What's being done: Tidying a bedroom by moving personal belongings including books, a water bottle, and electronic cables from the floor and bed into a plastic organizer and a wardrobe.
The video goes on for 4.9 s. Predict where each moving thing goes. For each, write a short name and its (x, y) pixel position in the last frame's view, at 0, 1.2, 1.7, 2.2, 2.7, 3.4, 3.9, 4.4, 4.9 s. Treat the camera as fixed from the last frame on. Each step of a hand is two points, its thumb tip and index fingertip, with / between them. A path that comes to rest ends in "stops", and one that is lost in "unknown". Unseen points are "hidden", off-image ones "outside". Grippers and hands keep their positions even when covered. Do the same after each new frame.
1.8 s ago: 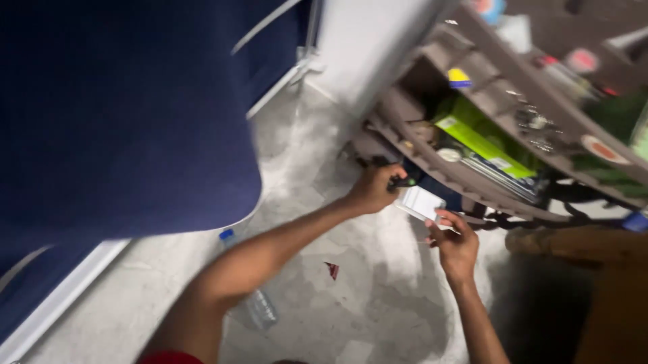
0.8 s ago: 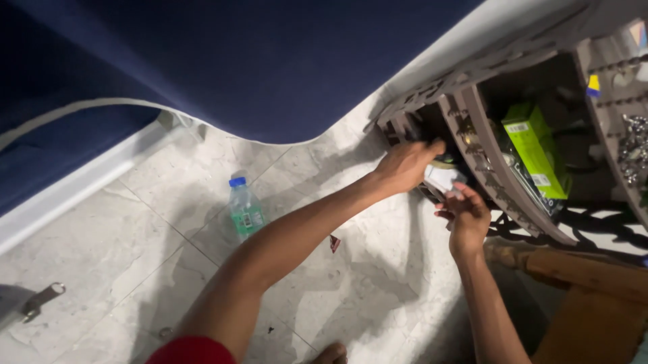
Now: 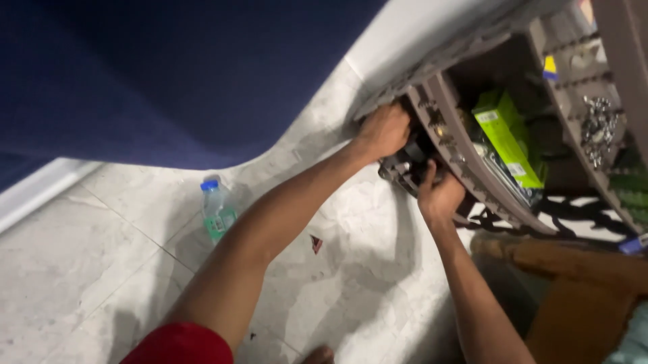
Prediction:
black strap with green print: (407, 157) (425, 170) (405, 171) (419, 181) (416, 173) (429, 166) (486, 157) (521, 162) (521, 162)
plastic water bottle with blue cap: (220, 220) (220, 220) (220, 220) (220, 220) (220, 220) (220, 220) (220, 220) (220, 220) (346, 191)
left hand: (410, 130)/(405, 123) (395, 170)/(409, 150) (370, 162)/(395, 142) (385, 169)/(416, 156) (381, 162)/(411, 148) (388, 166)/(413, 148) (413, 166)/(429, 140) (300, 223)/(253, 183) (354, 193)/(359, 145)
right hand: (434, 161)/(439, 158) (413, 138)/(413, 134) (381, 129)/(380, 126) (415, 132)/(405, 139) (411, 134)/(412, 132) (412, 119)/(412, 119) (421, 160)/(434, 141) (357, 264)/(361, 242) (349, 224)/(350, 212)

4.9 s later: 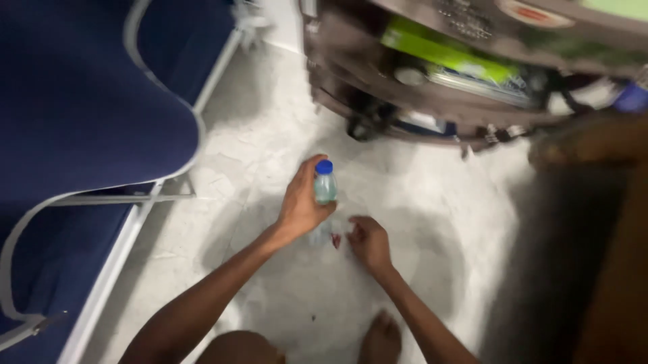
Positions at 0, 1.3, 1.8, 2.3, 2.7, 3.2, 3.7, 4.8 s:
plastic water bottle with blue cap: (324, 199) hidden outside hidden hidden outside outside hidden
small white earbud case: hidden hidden hidden (586, 277) (586, 277) (586, 277) (616, 344) hidden
left hand: (331, 199)/(322, 150) outside outside unknown
right hand: (351, 231)/(351, 219) outside outside outside outside outside outside outside

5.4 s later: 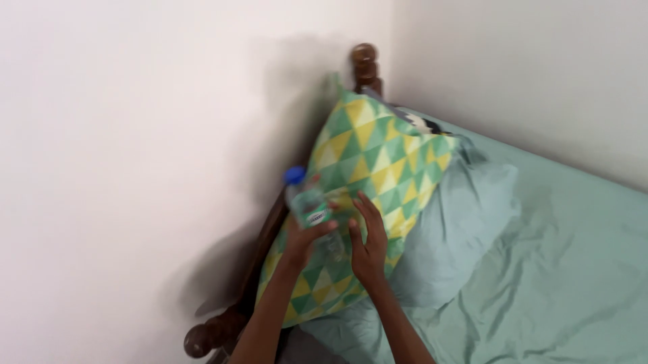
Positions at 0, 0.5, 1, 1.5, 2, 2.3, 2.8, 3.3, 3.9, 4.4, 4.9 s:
plastic water bottle with blue cap: (315, 214) (335, 206) (254, 242) (220, 241) (309, 187) (372, 233) (452, 253) (380, 244) (421, 257) (468, 301) (454, 263)
green and yellow patterned pillow: (359, 202) (354, 204) (329, 209) (311, 205) (381, 173) (428, 190) (481, 273) (428, 260) (432, 264) (398, 251) (398, 251)
pale blue pillow: (458, 227) (458, 227) (446, 217) (465, 134) (472, 113) (461, 136) stops
grey and black Dior pillow: (410, 118) (410, 118) (410, 118) (410, 118) (410, 118) (410, 118) (410, 118) (410, 118) (410, 118) (410, 118) (351, 185)
left hand: (332, 229)/(313, 184) (349, 215)/(337, 201) (269, 252)/(269, 235) (240, 247)/(242, 222) (324, 196)/(328, 182) (386, 246)/(386, 221) (481, 263)/(478, 259) (401, 247)/(390, 246) (441, 273)/(433, 262) (486, 331)/(480, 290) (337, 234)/(316, 223)
right hand: (354, 221)/(358, 200) (360, 203)/(367, 193) (433, 250)/(447, 240) (472, 162)/(490, 142) (448, 179)/(473, 161) (456, 232)/(465, 220) (503, 303)/(510, 293) (451, 287)/(461, 282) (470, 315)/(467, 291) (486, 338)/(474, 296) (456, 288)/(436, 248)

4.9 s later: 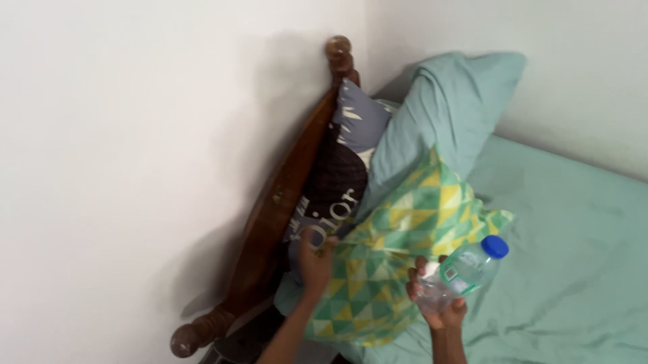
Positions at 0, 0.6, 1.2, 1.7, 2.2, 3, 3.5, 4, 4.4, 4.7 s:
plastic water bottle with blue cap: (461, 275) (409, 241) (355, 237) (375, 235) (429, 275) (451, 276) (439, 268) (437, 257) (453, 294) (435, 330)
green and yellow patterned pillow: (405, 253) (405, 253) (405, 253) (405, 253) (401, 258) (450, 256) (450, 256) (450, 256) (422, 249) (416, 253)
pale blue pillow: (446, 116) (446, 116) (446, 116) (446, 116) (446, 116) (465, 114) (479, 126) (467, 149) (415, 134) (415, 134)
small white earbud case: (430, 270) hidden hidden hidden hidden (468, 286) (457, 280) (455, 272) (468, 310) hidden
left hand: (332, 239)/(309, 226) (316, 251)/(305, 255) (294, 262)/(291, 243) (297, 259)/(281, 247) (319, 275)/(322, 275) (468, 164)/(427, 128) (452, 120)/(435, 108) (459, 183)/(443, 146) (423, 275)/(429, 245) (446, 299)/(446, 267)
right hand: (464, 302)/(441, 258) (420, 262)/(398, 240) (367, 250)/(353, 226) (388, 247)/(363, 233) (441, 294)/(434, 267) (468, 298)/(458, 274) (452, 290)/(449, 271) (450, 279)/(447, 264) (466, 320)/(459, 300) (442, 358)/(440, 334)

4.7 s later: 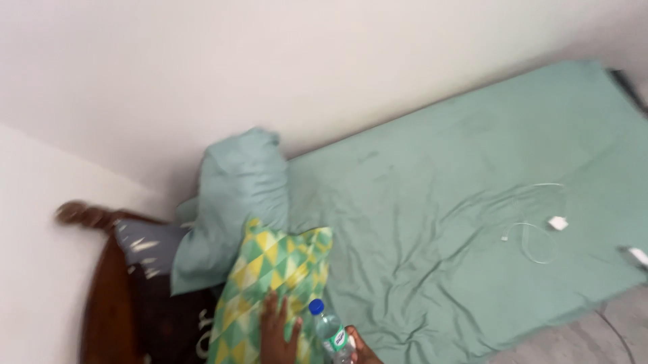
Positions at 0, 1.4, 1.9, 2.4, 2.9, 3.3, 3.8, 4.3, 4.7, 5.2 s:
plastic water bottle with blue cap: (335, 337) (616, 206) outside (629, 172) (632, 175) (628, 179) (625, 168) outside (616, 122) (535, 157)
green and yellow patterned pillow: (271, 300) (313, 220) stops
small white earbud case: hidden hidden outside (640, 184) (640, 183) (640, 182) (640, 180) outside (637, 132) (544, 166)
white charger with black cable: (638, 257) (638, 257) (621, 223) (604, 210) (604, 206) (607, 206) (618, 195) outside outside (560, 169)
left hand: (299, 320)/(281, 297) (647, 231)/(637, 223) outside outside/(638, 183) outside/(639, 187) (647, 192)/(636, 190) (643, 181)/(637, 178) outside (637, 136)/(629, 132) (552, 168)/(543, 166)
right hand: (353, 352)/(342, 334) outside outside outside/(646, 199) outside/(645, 194) outside outside outside outside (569, 168)/(571, 160)

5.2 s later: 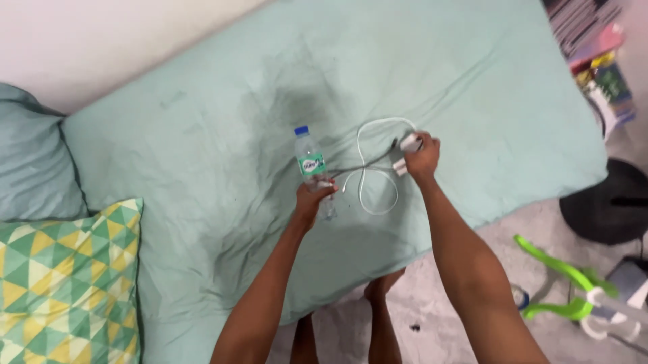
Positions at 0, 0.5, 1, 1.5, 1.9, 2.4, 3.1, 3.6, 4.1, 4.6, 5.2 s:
plastic water bottle with blue cap: (314, 171) (318, 175) (365, 212) (476, 267) (606, 341) outside outside outside outside outside outside
small white earbud case: (326, 185) (330, 188) (370, 209) (440, 245) (556, 286) (558, 295) hidden hidden hidden hidden hidden
white charger with black cable: (410, 144) (368, 163) (323, 212) (323, 212) (323, 212) (323, 212) (323, 212) hidden hidden hidden hidden
white charger with white cable: (401, 167) (355, 181) (295, 228) (295, 228) (295, 228) (295, 228) (295, 228) hidden hidden hidden hidden
left hand: (334, 190)/(331, 182) (338, 191)/(337, 185) (374, 236)/(364, 213) (426, 264)/(442, 232) (528, 287)/(536, 237) (556, 293)/(563, 278) outside outside outside outside outside
right hand: (408, 151)/(415, 137) (359, 179)/(359, 161) (382, 213)/(373, 205) (455, 278)/(455, 239) (568, 353)/(566, 288) outside outside outside outside outside outside

